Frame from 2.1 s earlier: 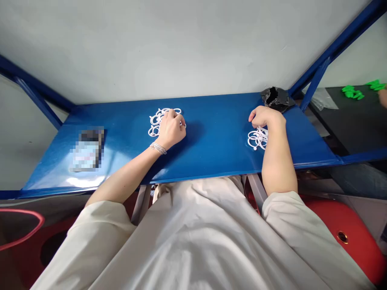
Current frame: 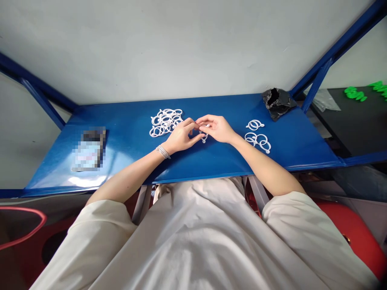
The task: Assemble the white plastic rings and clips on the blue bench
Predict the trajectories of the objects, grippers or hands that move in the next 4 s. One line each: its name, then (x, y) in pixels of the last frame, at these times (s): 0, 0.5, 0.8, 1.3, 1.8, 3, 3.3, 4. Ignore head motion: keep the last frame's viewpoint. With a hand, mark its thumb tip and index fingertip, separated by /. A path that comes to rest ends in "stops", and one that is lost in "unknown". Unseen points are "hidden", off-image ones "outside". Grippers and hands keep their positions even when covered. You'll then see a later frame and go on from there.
white plastic ring: (204, 137) (197, 134) (197, 127) (197, 138) (201, 139) stops
left hand: (203, 135)/(200, 131) (196, 131)/(197, 131) (197, 128)/(196, 127) (195, 135)/(193, 137) (195, 137)/(193, 140) (194, 137)/(193, 139) (194, 138)/(192, 140) (203, 138)/(198, 143)
right hand: (198, 130)/(197, 124) (195, 132)/(189, 118) (196, 128)/(193, 124) (194, 131)/(201, 135) (193, 134)/(203, 137) (193, 135)/(203, 136) (192, 135)/(203, 136) (193, 135)/(208, 138)

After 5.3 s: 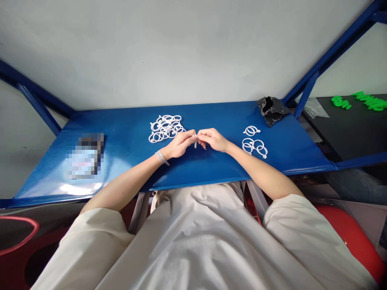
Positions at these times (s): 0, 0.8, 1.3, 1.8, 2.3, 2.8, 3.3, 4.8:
white plastic ring: (195, 143) (195, 143) (196, 140) (197, 135) (197, 134) (197, 133) (190, 131) (196, 134)
left hand: (197, 135)/(191, 143) (198, 135)/(191, 144) (194, 132)/(190, 141) (204, 145)/(195, 139) (202, 141)/(197, 130) (200, 137)/(198, 130) (193, 134)/(195, 129) (202, 138)/(199, 131)
right hand: (193, 135)/(200, 143) (195, 136)/(199, 144) (194, 133)/(204, 142) (197, 129)/(202, 138) (195, 129)/(206, 138) (196, 130)/(206, 137) (201, 131)/(206, 137) (197, 131)/(204, 139)

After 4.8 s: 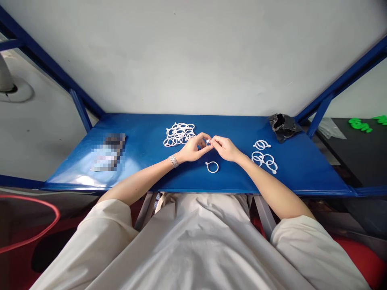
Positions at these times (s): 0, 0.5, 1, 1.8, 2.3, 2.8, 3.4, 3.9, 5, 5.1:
white plastic ring: (207, 143) (210, 142) (213, 144) (205, 137) (194, 139) (194, 139) hidden hidden hidden hidden
white plastic ring: (212, 167) (212, 167) (212, 167) (212, 167) (213, 164) (210, 153) (210, 146) (210, 151) hidden hidden
left hand: (213, 146)/(210, 140) (208, 139)/(208, 139) (210, 141)/(209, 139) (203, 135)/(201, 133) (184, 124)/(188, 122) (190, 128)/(192, 127) (212, 144)/(208, 142) (213, 150)/(208, 147) (212, 166)/(207, 158) (212, 166)/(207, 158)
right hand: (209, 140)/(214, 148) (208, 140)/(210, 139) (206, 147)/(209, 145) (205, 150)/(209, 139) (211, 162)/(213, 162) (209, 150)/(212, 150) (208, 143)/(210, 144) (205, 149)/(211, 150) (210, 164)/(218, 158) (210, 164)/(218, 158)

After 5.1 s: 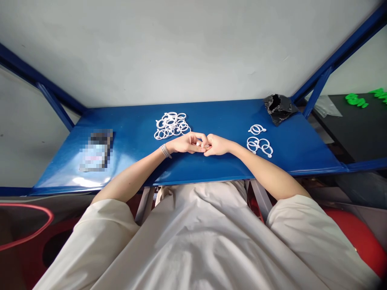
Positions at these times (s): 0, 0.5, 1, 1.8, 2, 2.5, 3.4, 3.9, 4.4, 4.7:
white plastic ring: hidden (203, 138) (205, 128) (204, 132) (205, 129) hidden hidden (205, 137) hidden hidden
white plastic ring: (255, 130) (255, 130) (255, 130) (255, 130) (255, 130) (255, 130) (255, 130) (255, 130) (255, 130) (243, 133)
white plastic ring: (259, 128) (259, 128) (259, 128) (259, 128) (259, 128) (259, 128) (259, 128) (259, 128) (261, 128) (248, 130)
left hand: (206, 156)/(201, 148) (208, 141)/(209, 141) (201, 129)/(201, 130) (203, 130)/(204, 131) (203, 130)/(203, 131) (205, 133)/(203, 138) (208, 142)/(204, 143) (207, 130)/(201, 140) (181, 118)/(179, 123) (175, 116)/(173, 115)
right hand: (205, 154)/(212, 147) (204, 145)/(209, 144) (203, 133)/(207, 130) (200, 139)/(196, 127) (203, 136)/(199, 128) (206, 127)/(208, 132) (205, 127)/(213, 135) (196, 146)/(198, 135) (245, 125)/(253, 121) unknown

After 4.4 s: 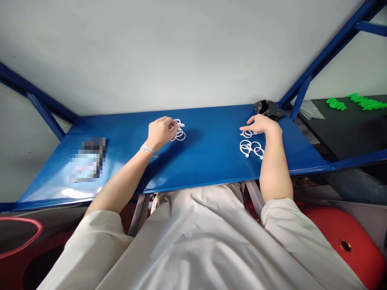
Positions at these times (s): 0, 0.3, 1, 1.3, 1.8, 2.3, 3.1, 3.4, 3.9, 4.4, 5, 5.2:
white plastic ring: (247, 134) (235, 136) (196, 144) (196, 146) (194, 141) (194, 140) (194, 139) (195, 138) (193, 135) (197, 137) stops
white plastic ring: (252, 131) (240, 133) (199, 141) (198, 142) hidden hidden (193, 132) (195, 130) (202, 133) (199, 133) (198, 136) (202, 135)
left hand: (176, 124)/(173, 129) (169, 123)/(167, 122) (199, 143)/(199, 142) (203, 148)/(199, 140) (204, 151)/(195, 143) (204, 154)/(193, 145) (201, 145)/(196, 133) (202, 144)/(200, 137) (200, 139)/(196, 133) (200, 136)/(196, 134) (200, 139)/(199, 137) (199, 136)/(199, 132)

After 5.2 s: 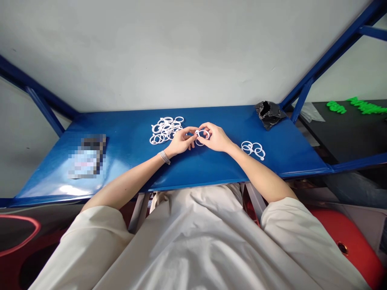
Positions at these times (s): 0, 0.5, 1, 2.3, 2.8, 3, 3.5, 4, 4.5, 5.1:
white plastic ring: (200, 139) (200, 141) hidden hidden (193, 135) (186, 133) (182, 135) hidden hidden hidden
left hand: (201, 136)/(200, 132) (203, 138)/(199, 140) (202, 141)/(198, 147) (202, 138)/(195, 146) (190, 132)/(187, 134) (181, 128)/(178, 132) (175, 125)/(172, 130) (196, 135)/(193, 133) (202, 137)/(197, 136) (206, 149)/(199, 151)
right hand: (198, 138)/(200, 131) (200, 139)/(203, 142) (199, 141)/(205, 145) (197, 143)/(200, 143) (197, 147)/(198, 133) (201, 145)/(202, 138) (201, 145)/(204, 139) (201, 135)/(201, 137) (194, 136)/(201, 136) (192, 137)/(203, 146)

